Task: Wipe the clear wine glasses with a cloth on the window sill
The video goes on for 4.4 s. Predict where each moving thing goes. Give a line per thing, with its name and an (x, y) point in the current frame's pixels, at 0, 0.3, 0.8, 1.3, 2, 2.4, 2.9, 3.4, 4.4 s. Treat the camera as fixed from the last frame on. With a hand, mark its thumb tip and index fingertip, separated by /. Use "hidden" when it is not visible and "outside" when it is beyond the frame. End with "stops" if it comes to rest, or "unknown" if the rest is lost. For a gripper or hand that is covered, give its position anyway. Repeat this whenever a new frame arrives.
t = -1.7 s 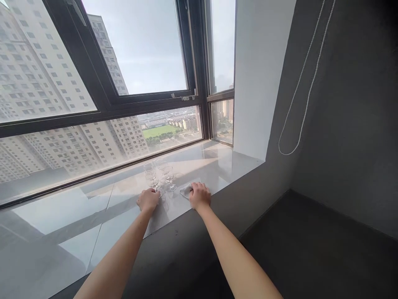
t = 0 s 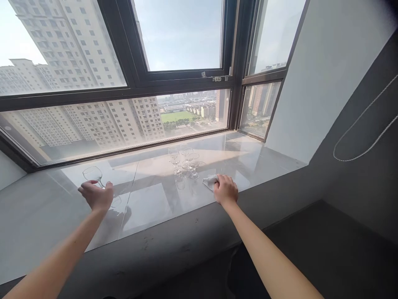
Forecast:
clear wine glass: (175, 159) (175, 159) (172, 160) (90, 181) stops
clear wine glass: (190, 168) (190, 168) (190, 168) (190, 168) (190, 168) (190, 162) (167, 169) (76, 193) (73, 197)
left hand: (111, 184)/(96, 181) (174, 166)/(162, 161) (178, 159)/(168, 157) (102, 184)/(82, 186) (111, 177)/(78, 176) (199, 164)/(181, 154) (177, 168)/(165, 162) (74, 199)/(51, 204) (108, 218)/(100, 215)

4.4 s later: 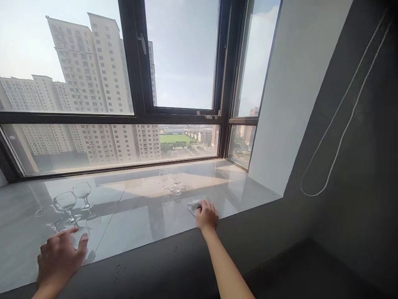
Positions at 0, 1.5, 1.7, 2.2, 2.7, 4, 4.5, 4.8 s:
clear wine glass: (177, 183) (177, 183) (177, 183) (177, 183) (174, 182) (94, 194) stops
left hand: (90, 235)/(83, 232) (89, 236)/(86, 236) (89, 236)/(86, 236) (89, 237)/(86, 237) (88, 237)/(86, 240) (85, 241)/(88, 241) stops
right hand: (203, 207)/(201, 203) (203, 208)/(201, 203) (203, 208)/(201, 203) (201, 208)/(201, 202) (174, 177)/(186, 170) (94, 194)/(104, 184) (130, 183)/(130, 179) (161, 180)/(163, 171)

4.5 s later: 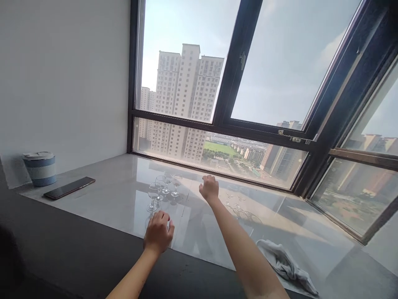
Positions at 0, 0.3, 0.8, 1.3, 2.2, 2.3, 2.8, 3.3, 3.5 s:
clear wine glass: (229, 200) (233, 198) (228, 200) (182, 190) (169, 191) (169, 191) (169, 191) (169, 191) hidden
clear wine glass: (242, 205) (242, 205) (242, 205) (242, 205) (242, 205) (244, 196) (231, 198) (178, 197) (171, 194)
right hand: (203, 185)/(203, 180) (230, 193)/(232, 184) (225, 192)/(227, 190) (181, 188)/(185, 184) (234, 185)/(241, 178) (240, 188)/(251, 181) (229, 192)/(236, 185) (175, 199)/(182, 186) (169, 198)/(176, 184)

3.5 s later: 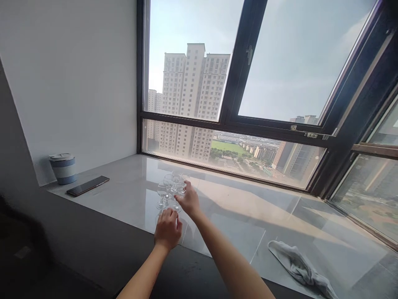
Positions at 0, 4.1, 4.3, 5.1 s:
gray cloth: (300, 267) (339, 267) (338, 267) (333, 264)
right hand: (176, 195)/(183, 182) (285, 249)/(296, 244) stops

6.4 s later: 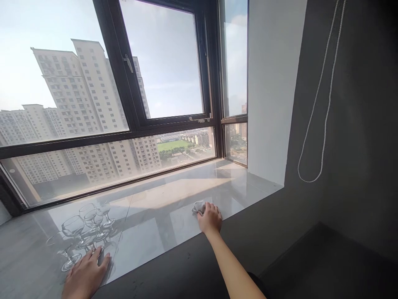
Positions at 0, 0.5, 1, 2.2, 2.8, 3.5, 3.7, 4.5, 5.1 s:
gray cloth: (199, 208) (199, 209) (199, 209) (201, 209) (138, 216) (148, 208) (145, 213) (148, 222) (142, 223)
clear wine glass: (98, 234) (91, 243) (125, 232) (142, 225) (144, 224) (150, 220) (148, 223) (149, 225) (146, 225)
left hand: (109, 257)/(99, 248) (108, 257)/(104, 250) (135, 250)/(137, 246) (146, 236)/(147, 236) (147, 236)/(149, 240) stops
right hand: (200, 212)/(204, 205) (200, 213)/(205, 206) (200, 213)/(205, 207) (203, 213)/(207, 205) (147, 216)/(143, 207) (149, 207)/(155, 193) (147, 209)/(147, 202) (142, 209)/(143, 203) (131, 214)/(138, 206)

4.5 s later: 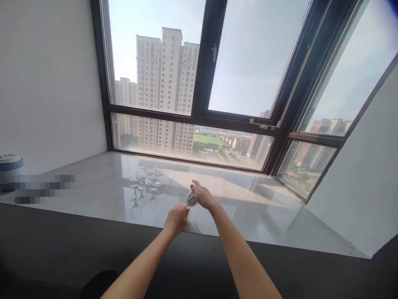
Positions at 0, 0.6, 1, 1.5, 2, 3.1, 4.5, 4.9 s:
gray cloth: (192, 199) (188, 197) (187, 197) (191, 198) (203, 192) (182, 208) (177, 204) (188, 209)
clear wine glass: (191, 201) (189, 200) (188, 199) (191, 201) (191, 200) (168, 195) (173, 194) (212, 177)
left hand: (187, 209)/(186, 213) (187, 207)/(185, 212) (187, 208)/(185, 212) (187, 209)/(187, 212) (186, 209)/(186, 213) (177, 200)/(178, 205) (181, 203)/(181, 198) (187, 207)/(183, 197)
right hand: (192, 186)/(191, 182) (184, 186)/(187, 181) (177, 186)/(185, 183) (190, 188)/(192, 186) (214, 185)/(216, 185) (184, 205)/(188, 200) (170, 203)/(180, 181) (203, 175)/(218, 170)

